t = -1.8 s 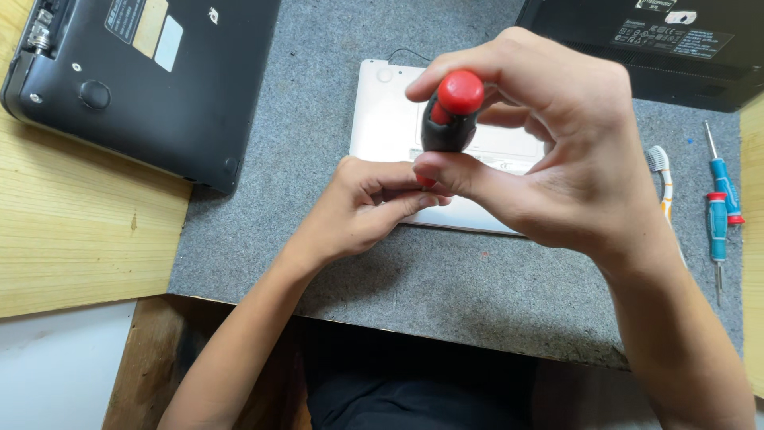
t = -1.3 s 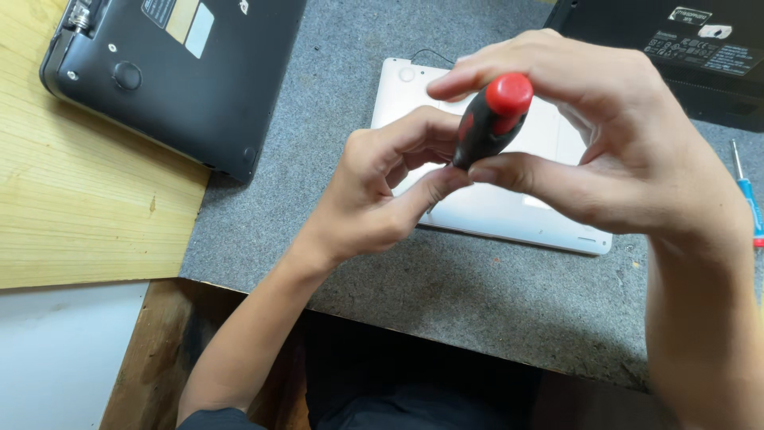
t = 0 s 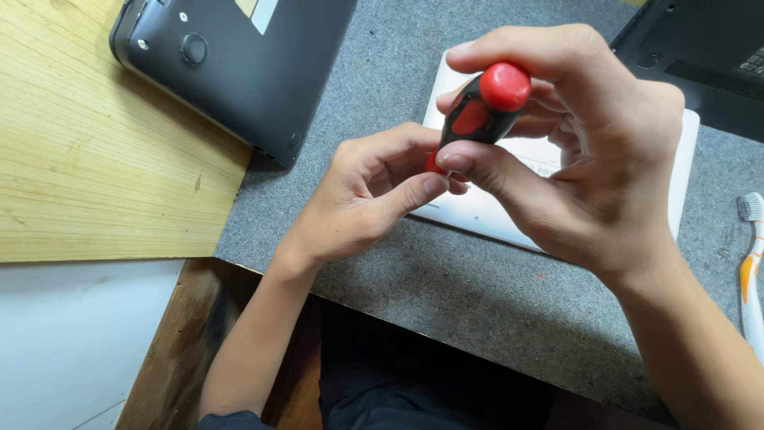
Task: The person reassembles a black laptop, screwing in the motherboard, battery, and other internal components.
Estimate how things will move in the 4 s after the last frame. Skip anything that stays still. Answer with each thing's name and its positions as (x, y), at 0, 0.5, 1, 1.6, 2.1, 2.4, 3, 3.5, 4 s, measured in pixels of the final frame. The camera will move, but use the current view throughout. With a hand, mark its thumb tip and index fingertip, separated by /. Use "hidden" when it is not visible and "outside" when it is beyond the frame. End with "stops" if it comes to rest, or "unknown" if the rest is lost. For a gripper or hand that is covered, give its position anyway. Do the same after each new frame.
red and black screwdriver: (466, 131) outside (566, 12) (747, 62) (712, 233) (709, 251) stops
small teal screwdriver: (763, 227) (763, 227) (763, 227) (763, 227) (763, 227) outside outside (735, 338) (737, 346)
white laptop body: (543, 161) (543, 161) (555, 205) (574, 184) stops
white laptop bottom cover: (543, 159) (543, 159) (555, 202) (574, 182) stops
left hand: (448, 181)/(465, 161) (479, 97)/(477, 32) (456, 159)/(483, 99) (513, 314)/(575, 159) (509, 277)/(552, 221) (510, 267)/(558, 216) (520, 254)/(538, 229) (519, 249)/(531, 228) (519, 251)/(539, 223)
right hand: (432, 148)/(475, 57) outside outside outside (714, 212)/(735, 179) outside (736, 299)/(748, 300) (640, 345)/(637, 348) (630, 336)/(634, 342)

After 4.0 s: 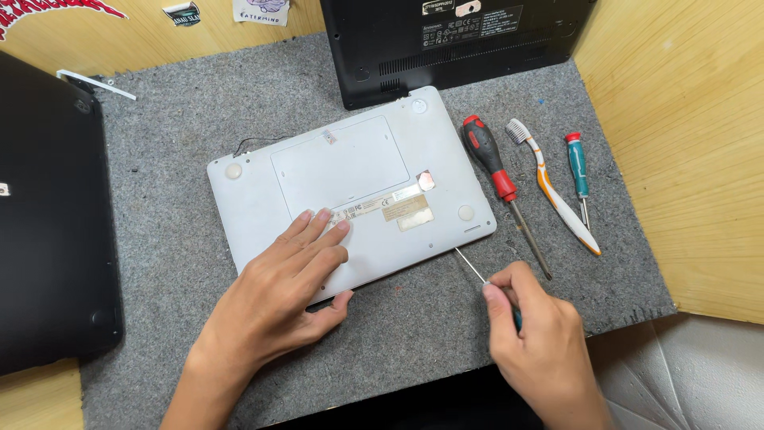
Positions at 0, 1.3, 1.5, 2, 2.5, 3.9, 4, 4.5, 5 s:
small teal screwdriver: (497, 293) (484, 312) (451, 307) (448, 302) (447, 293) (441, 296) (438, 293) (387, 280) (397, 264)
white laptop body: (352, 201) (352, 201) (345, 203) (344, 204) (344, 201) (337, 210) (331, 208) (309, 178) (307, 182)
white laptop bottom cover: (352, 198) (352, 198) (344, 200) (343, 201) (344, 199) (336, 196) (331, 195) (310, 175) (306, 172)
left hand: (348, 288)/(343, 258) (267, 188)/(251, 155) (262, 172)/(249, 150) (278, 184)/(259, 151) (278, 185)/(260, 153) (383, 275)/(359, 178) (385, 268)/(359, 174) (354, 251)/(357, 193) (356, 247)/(353, 192)
right hand: (489, 291)/(496, 293) (463, 292)/(457, 292) (434, 299)/(436, 279) (439, 296)/(436, 284) (436, 297)/(435, 284) (430, 289)/(424, 262) (426, 286)/(418, 259) (391, 282)/(379, 257) (404, 285)/(395, 248)

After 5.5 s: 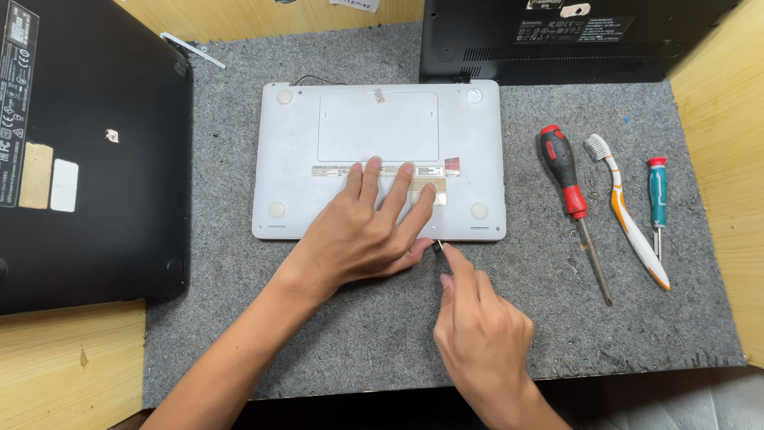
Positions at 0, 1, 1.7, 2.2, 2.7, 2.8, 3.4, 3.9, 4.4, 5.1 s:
small teal screwdriver: (446, 260) (453, 259) (470, 276) (486, 272) (514, 233) (503, 222) (494, 265) (507, 308) (523, 358) (567, 350)
white laptop body: (378, 162) (378, 162) (378, 162) (378, 162) (378, 162) (378, 162) (374, 178) (394, 201) (401, 243) (392, 260)
white laptop bottom cover: (378, 160) (385, 112) hidden hidden (399, 9) (402, 18) (392, 38) (416, 55) (460, 69) (440, 33)
left hand: (430, 236)/(429, 186) (465, 158)/(433, 116) unknown
right hand: (451, 276)/(449, 246) (458, 270)/(453, 245) (450, 273)/(458, 234) (469, 273)/(470, 246) (482, 232)/(521, 181) (464, 222)/(528, 170) (453, 263)/(495, 220) (479, 303)/(493, 277) (493, 357)/(500, 333) (529, 340)/(529, 301)

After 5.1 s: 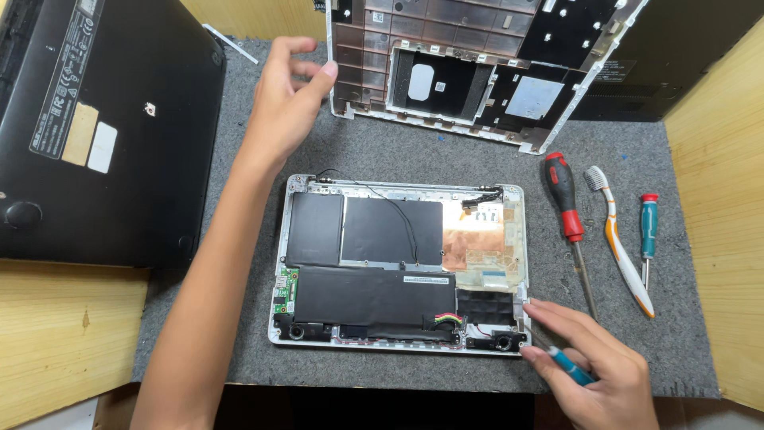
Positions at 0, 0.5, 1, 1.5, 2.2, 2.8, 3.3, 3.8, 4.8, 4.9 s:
small teal screwdriver: (565, 362) (531, 316) (488, 388) (438, 394) (645, 310) (610, 298) stops
orange and white toothbrush: (614, 239) (614, 239) (614, 239) (614, 239) (614, 239) (622, 225) (467, 279) (462, 195) (410, 319) (465, 274)
white laptop body: (402, 263) (409, 262) (401, 257) (401, 254) (420, 234) (434, 230) (418, 233) stops
left hand: (334, 68)/(319, 51) (355, 197)/(319, 186) (443, 186)/(427, 119) (419, 194)/(422, 143) (498, 211)/(514, 179) (369, 146)/(382, 130) (319, 152)/(343, 140) (356, 258)/(351, 138) (328, 224)/(333, 146) (324, 202)/(334, 147)
right hand: (528, 351)/(531, 313) (515, 312)/(529, 281) (472, 379)/(448, 353) (444, 381)/(418, 347) (647, 329)/(636, 293) (630, 244)/(638, 241) (502, 286)/(508, 293) (468, 219)/(477, 234) (430, 331)/(437, 336) (469, 304)/(476, 312)

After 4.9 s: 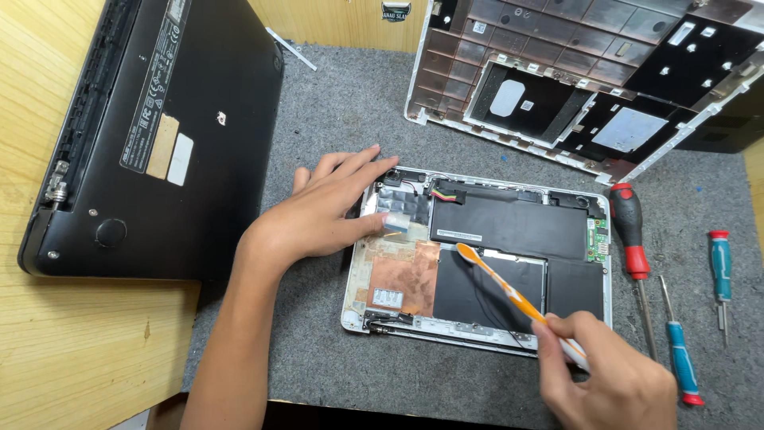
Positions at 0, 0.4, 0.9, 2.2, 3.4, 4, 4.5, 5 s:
orange and white toothbrush: (525, 307) (569, 325) (527, 363) (490, 297) (482, 202) (444, 219) (449, 216) (448, 223)
left hand: (386, 222)/(398, 164) (378, 196)/(399, 165) (392, 199)/(403, 165) (400, 237)/(398, 161) (403, 246)/(390, 159) (393, 224)/(388, 161) (375, 190)/(388, 164) (374, 187)/(389, 166)
right hand: (530, 340)/(538, 349) (574, 342)/(582, 357) (546, 375)/(554, 401) (505, 318)/(513, 322) (490, 214)/(496, 215) (461, 227)/(466, 234) (464, 228)/(469, 238) (467, 237)/(470, 244)

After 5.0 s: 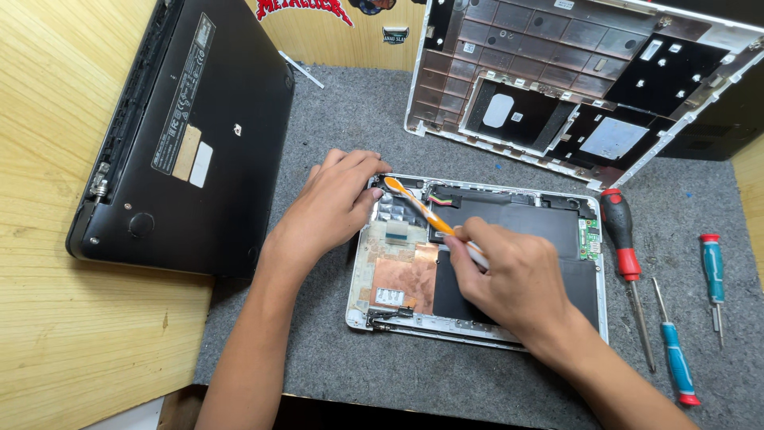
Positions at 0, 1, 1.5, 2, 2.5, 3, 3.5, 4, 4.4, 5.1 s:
orange and white toothbrush: (441, 225) (464, 307) (532, 262) (508, 268) (469, 295) (617, 341) (535, 375) (671, 363) (618, 392) (748, 372)
white laptop body: (480, 262) (474, 262) (479, 261) (480, 262) (478, 262) (476, 260) (478, 263) (467, 263) stops
left hand: (373, 193)/(387, 174) (367, 190)/(366, 180) (367, 184)/(367, 181) (368, 183)/(368, 178) (368, 185)/(366, 179) (372, 186)/(369, 178) (371, 187)/(371, 181) (373, 188)/(376, 179) stops
right hand: (459, 238)/(462, 244) (490, 299)/(478, 288) (555, 272)/(544, 265) (526, 272)/(523, 265) (497, 289)/(498, 284) (634, 353)/(632, 346) (561, 387)/(557, 380) (662, 389)/(668, 381) (626, 412)/(629, 407) (755, 396)/outside

